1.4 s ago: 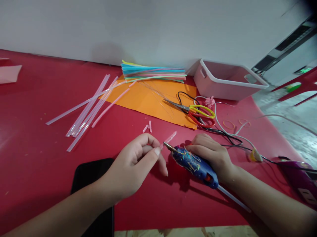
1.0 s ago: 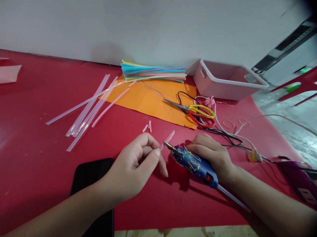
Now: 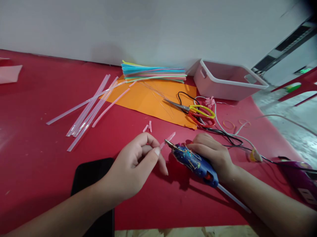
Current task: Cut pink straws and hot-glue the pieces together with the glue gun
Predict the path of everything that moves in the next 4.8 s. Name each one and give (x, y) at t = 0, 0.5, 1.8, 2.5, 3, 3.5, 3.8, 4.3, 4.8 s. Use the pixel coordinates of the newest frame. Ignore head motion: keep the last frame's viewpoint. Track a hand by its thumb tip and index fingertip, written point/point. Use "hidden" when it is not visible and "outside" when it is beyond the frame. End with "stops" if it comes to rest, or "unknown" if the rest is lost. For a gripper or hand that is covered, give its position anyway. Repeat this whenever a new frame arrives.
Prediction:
left hand: (160, 147)/(158, 153) (157, 146)/(157, 152) (161, 149)/(157, 154) (161, 148)/(156, 154) (161, 145)/(157, 152) (162, 146)/(159, 153) (161, 146)/(159, 152) (162, 147)/(158, 152) (159, 147)/(161, 147)

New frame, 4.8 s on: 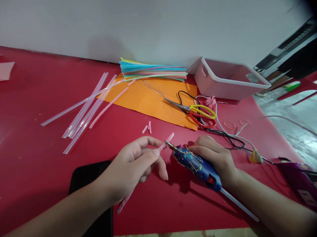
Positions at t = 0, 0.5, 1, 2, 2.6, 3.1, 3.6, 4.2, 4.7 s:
blue hot glue gun: (198, 168) (198, 167) (199, 167) (200, 164) (204, 166) (197, 170) (196, 167) (196, 163) (197, 159)
left hand: (159, 149)/(161, 150) (159, 149)/(161, 148) (158, 149)/(163, 148) (160, 149)/(164, 148) (160, 145)/(157, 151) (163, 148)/(158, 157) stops
right hand: (192, 157)/(186, 155) (192, 157)/(186, 154) (192, 157)/(187, 154) (193, 154)/(188, 151) (196, 155)/(191, 153) (190, 160)/(185, 156) (191, 157)/(185, 153) (191, 154)/(185, 152) (193, 151)/(189, 149)

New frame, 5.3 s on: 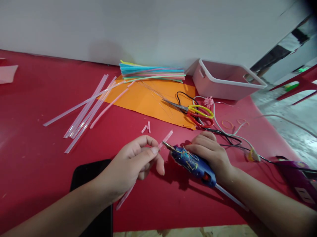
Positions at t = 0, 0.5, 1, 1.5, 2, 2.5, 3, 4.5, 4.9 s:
blue hot glue gun: (195, 165) (194, 161) (195, 158) (204, 153) (196, 168) (195, 168) (195, 165) (197, 155) (196, 168)
right hand: (189, 154)/(184, 153) (190, 150)/(185, 150) (190, 152)/(186, 149) (196, 145)/(193, 148) (188, 158)/(184, 155) (188, 156)/(183, 154) (189, 155)/(184, 153) (193, 148)/(189, 147) (188, 157)/(184, 155)

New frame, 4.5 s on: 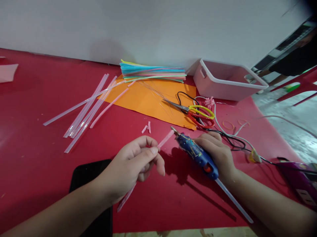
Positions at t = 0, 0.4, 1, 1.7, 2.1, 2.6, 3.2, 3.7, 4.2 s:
blue hot glue gun: (198, 155) (196, 168) (196, 165) (196, 165) (197, 167) (198, 172) stops
left hand: (158, 147)/(156, 151) (158, 148)/(155, 154) (159, 147)/(155, 154) (161, 149)/(157, 156) (160, 148)/(156, 156) (162, 153)/(159, 160) stops
right hand: (194, 148)/(190, 148) (189, 158)/(184, 155) (190, 154)/(185, 153) (190, 155)/(185, 153) (190, 157)/(185, 154) (189, 159)/(185, 158) (190, 159)/(185, 157) stops

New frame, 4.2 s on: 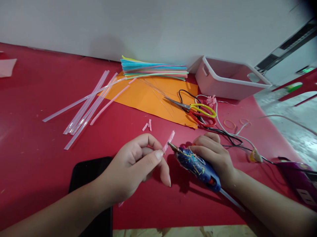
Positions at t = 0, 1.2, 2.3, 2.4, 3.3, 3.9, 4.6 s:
blue hot glue gun: (199, 169) (198, 171) (197, 170) (197, 169) (197, 165) (197, 162) (197, 160)

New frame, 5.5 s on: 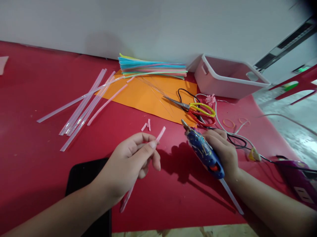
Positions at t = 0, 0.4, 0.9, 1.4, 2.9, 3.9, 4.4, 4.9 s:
blue hot glue gun: (205, 152) (197, 165) (206, 164) (203, 168) (191, 158) stops
translucent pink straw: (157, 140) (158, 144) (164, 149) (164, 149) (178, 168) (149, 151) (142, 160) (140, 157)
scissors with red and yellow handles: (191, 108) (191, 108) (191, 108) (191, 108) (191, 108) (191, 109) (206, 109) (201, 135)
left hand: (155, 142)/(155, 148) (159, 144)/(156, 148) (162, 155)/(156, 161) (163, 147)/(160, 156) (168, 173)/(163, 181) (160, 140)/(151, 143) (153, 139)/(147, 144) (150, 136)/(144, 141)
right hand: (196, 144)/(193, 145) (191, 154)/(185, 152) (196, 152)/(190, 151) (193, 156)/(187, 155) (204, 166)/(194, 149) (200, 116)/(201, 113) (199, 108)/(210, 125) (196, 133)/(213, 157)

